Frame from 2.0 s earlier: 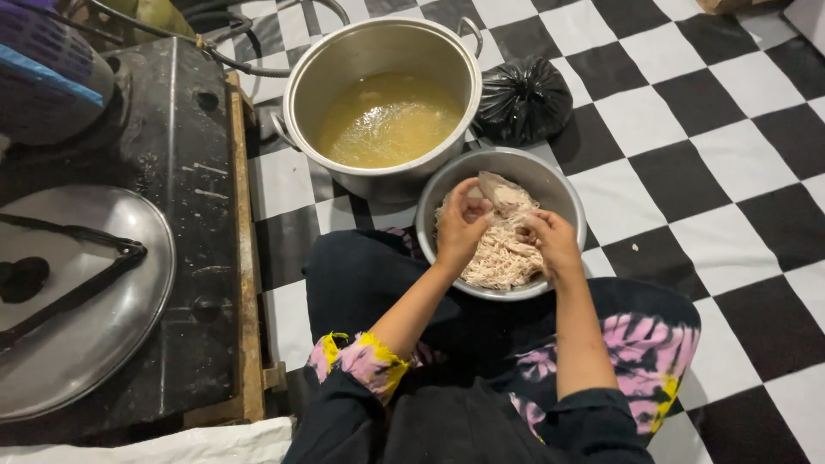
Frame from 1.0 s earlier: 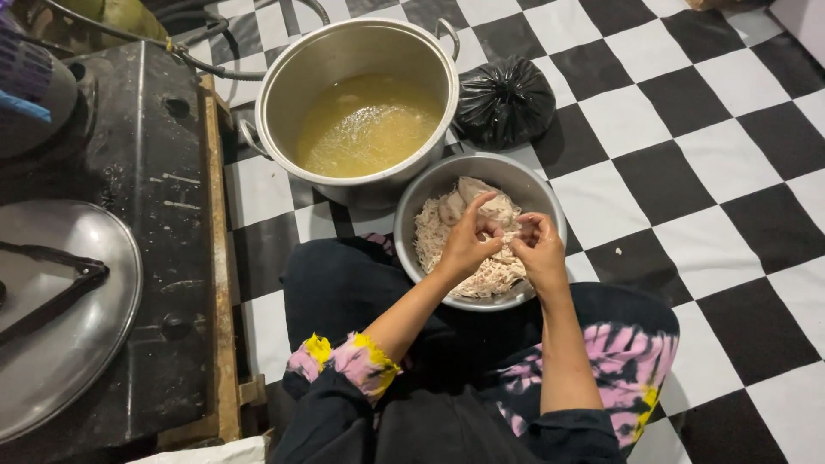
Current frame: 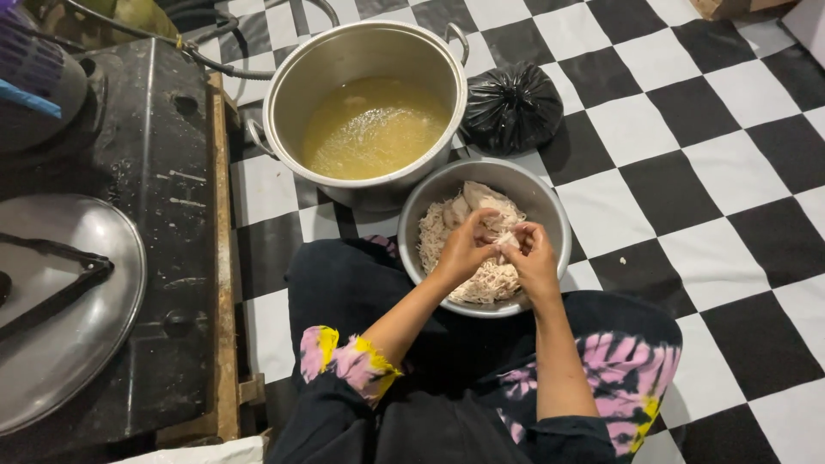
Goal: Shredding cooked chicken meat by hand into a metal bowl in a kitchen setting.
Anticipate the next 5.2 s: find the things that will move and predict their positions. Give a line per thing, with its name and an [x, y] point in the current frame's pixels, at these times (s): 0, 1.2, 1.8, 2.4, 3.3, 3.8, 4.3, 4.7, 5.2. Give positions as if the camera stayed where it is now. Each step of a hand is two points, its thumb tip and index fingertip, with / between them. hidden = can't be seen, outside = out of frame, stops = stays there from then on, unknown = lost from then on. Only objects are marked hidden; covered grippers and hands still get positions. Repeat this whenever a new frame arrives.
small piece of cooked chicken: [507, 241] [499, 239] [491, 237] [498, 239] [497, 241] [530, 243] [498, 240] [491, 236] [499, 242]
left hand: [499, 253]/[497, 213] [493, 249]/[474, 203] [488, 243]/[470, 200] [489, 247]/[469, 200] [488, 250]/[468, 200] [500, 258]/[518, 257] [493, 250]/[490, 213] [489, 244]/[478, 208] [491, 248]/[476, 203]
right hand: [503, 247]/[516, 229] [497, 250]/[504, 236] [499, 257]/[496, 243] [505, 246]/[506, 238] [505, 249]/[509, 233] [542, 234]/[543, 228] [496, 249]/[508, 237] [519, 246]/[523, 230] [511, 252]/[511, 234]

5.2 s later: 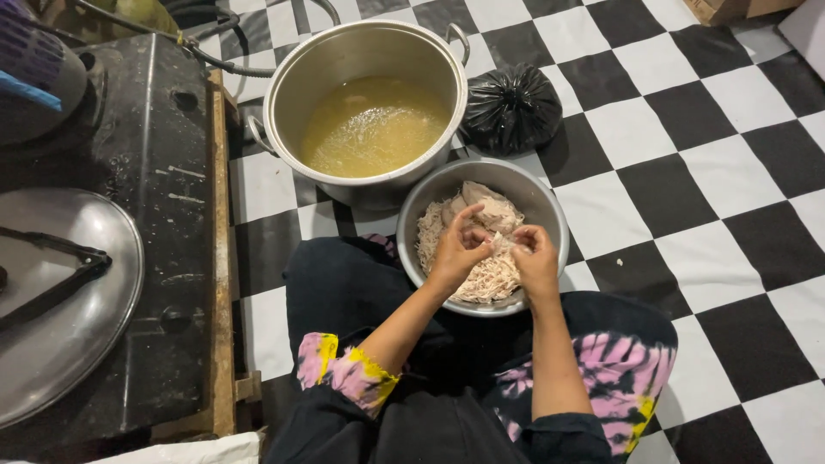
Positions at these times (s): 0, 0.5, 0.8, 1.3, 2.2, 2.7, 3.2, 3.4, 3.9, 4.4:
small piece of cooked chicken: [501, 242] [502, 240] [501, 243] [500, 244] [498, 243] [493, 237] [491, 239] [485, 237] [492, 239] [492, 237]
left hand: [494, 249]/[479, 203] [492, 251]/[480, 205] [493, 252]/[479, 202] [490, 252]/[482, 203] [498, 258]/[490, 227] [491, 248]/[475, 209] [494, 246]/[473, 208] [489, 248]/[471, 209] [494, 249]/[478, 205] [495, 251]/[481, 207]
right hand: [513, 253]/[513, 235] [514, 250]/[514, 235] [500, 256]/[505, 243] [497, 254]/[506, 242] [531, 235]/[543, 227] [498, 251]/[506, 237] [499, 253]/[511, 232] [511, 248]/[520, 227] [510, 249]/[509, 238] [517, 249]/[513, 237]

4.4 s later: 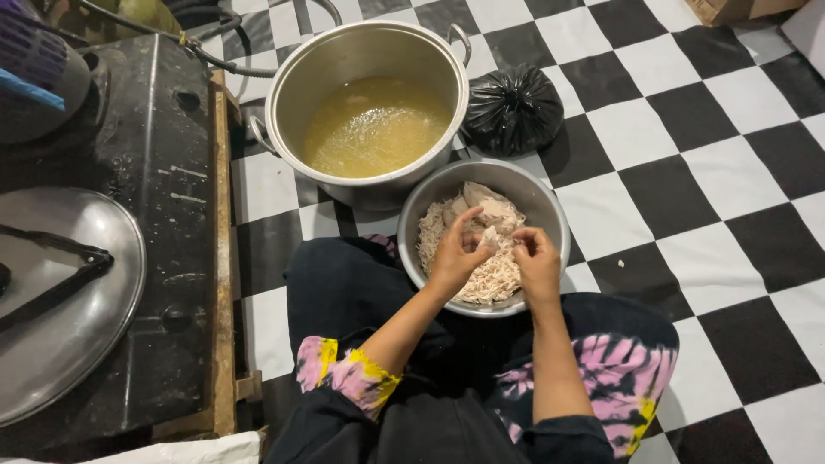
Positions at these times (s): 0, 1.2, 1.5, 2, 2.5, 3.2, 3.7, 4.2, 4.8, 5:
left hand: [494, 252]/[480, 208] [492, 245]/[471, 203] [494, 249]/[473, 203] [496, 251]/[474, 201] [496, 248]/[473, 199] [492, 252]/[478, 200] [477, 250]/[471, 206] [482, 254]/[464, 204] [475, 250]/[456, 196] [472, 247]/[452, 194]
right hand: [516, 250]/[512, 239] [494, 253]/[505, 240] [519, 249]/[523, 236] [516, 248]/[518, 237] [514, 247]/[515, 236] [500, 252]/[509, 236] [505, 253]/[504, 251] [489, 255]/[499, 239] [485, 249]/[491, 238] [504, 247]/[501, 240]

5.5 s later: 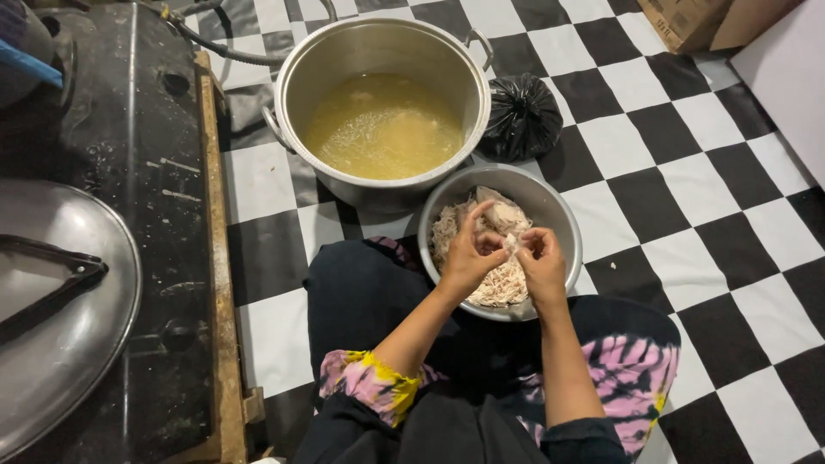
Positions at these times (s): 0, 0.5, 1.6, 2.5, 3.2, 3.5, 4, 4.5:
left hand: [507, 256]/[488, 201] [509, 258]/[492, 203] [509, 259]/[489, 202] [507, 256]/[485, 202] [508, 260]/[489, 205] [509, 259]/[487, 205] [481, 240]/[469, 200] [476, 259]/[482, 239]
right hand: [521, 255]/[523, 239] [514, 255]/[520, 242] [516, 259]/[522, 244] [518, 259]/[523, 249] [515, 262]/[523, 251] [523, 259]/[523, 249] [541, 245]/[544, 237] [494, 261]/[494, 251]

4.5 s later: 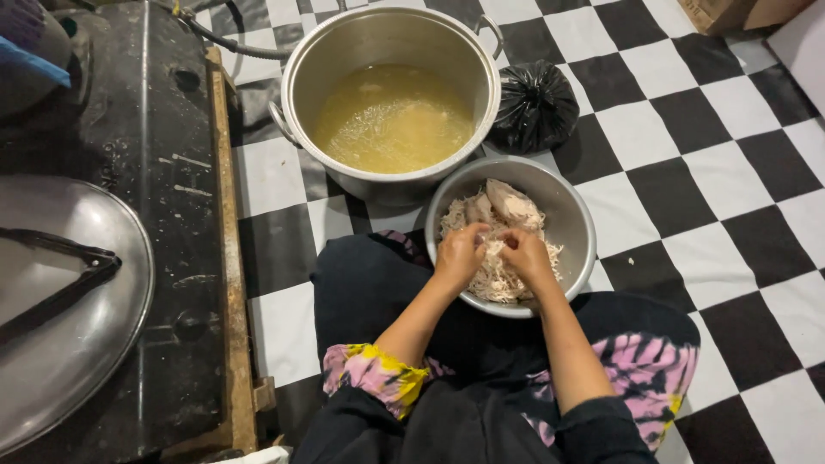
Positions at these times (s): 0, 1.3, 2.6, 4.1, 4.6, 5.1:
pale chunk of cooked chicken: [478, 209] [478, 209] [481, 196] [507, 223] [521, 227] [516, 230]
left hand: [482, 251]/[487, 230] [507, 254]/[508, 240] [491, 202]/[477, 196] [494, 225]/[497, 187] [507, 222]/[511, 217] [509, 231]/[512, 199]
right hand: [500, 252]/[501, 242] [528, 252]/[526, 242] [513, 256]/[508, 251] [513, 227]/[523, 210] [518, 237]/[538, 216] [519, 241]/[525, 227]

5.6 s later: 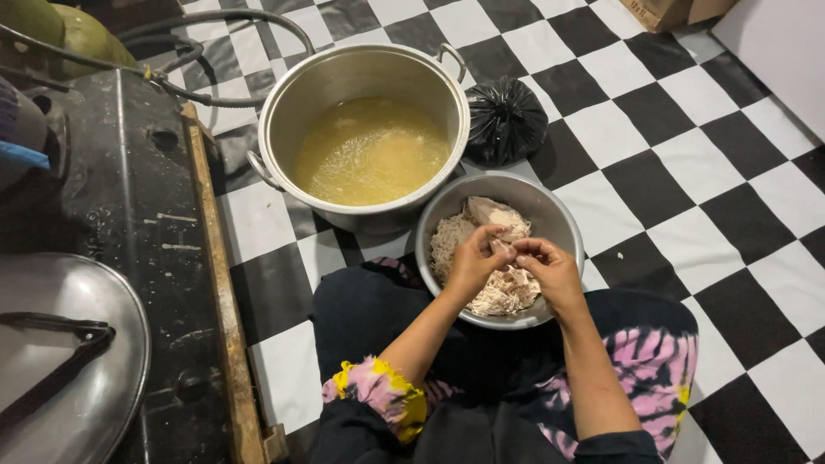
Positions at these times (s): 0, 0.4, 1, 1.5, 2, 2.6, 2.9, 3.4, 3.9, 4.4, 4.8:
pale chunk of cooked chicken: [507, 250] [506, 243] [502, 242] [521, 251] stops
right hand: [515, 259]/[517, 242] [522, 257]/[519, 239] [520, 253]/[519, 242] [530, 258]/[524, 250] [527, 263]/[525, 254] [523, 267]/[526, 255] [533, 262]/[529, 255] [524, 262]/[526, 251] [523, 270]/[526, 245] [517, 269]/[519, 257] [530, 267]/[530, 247]

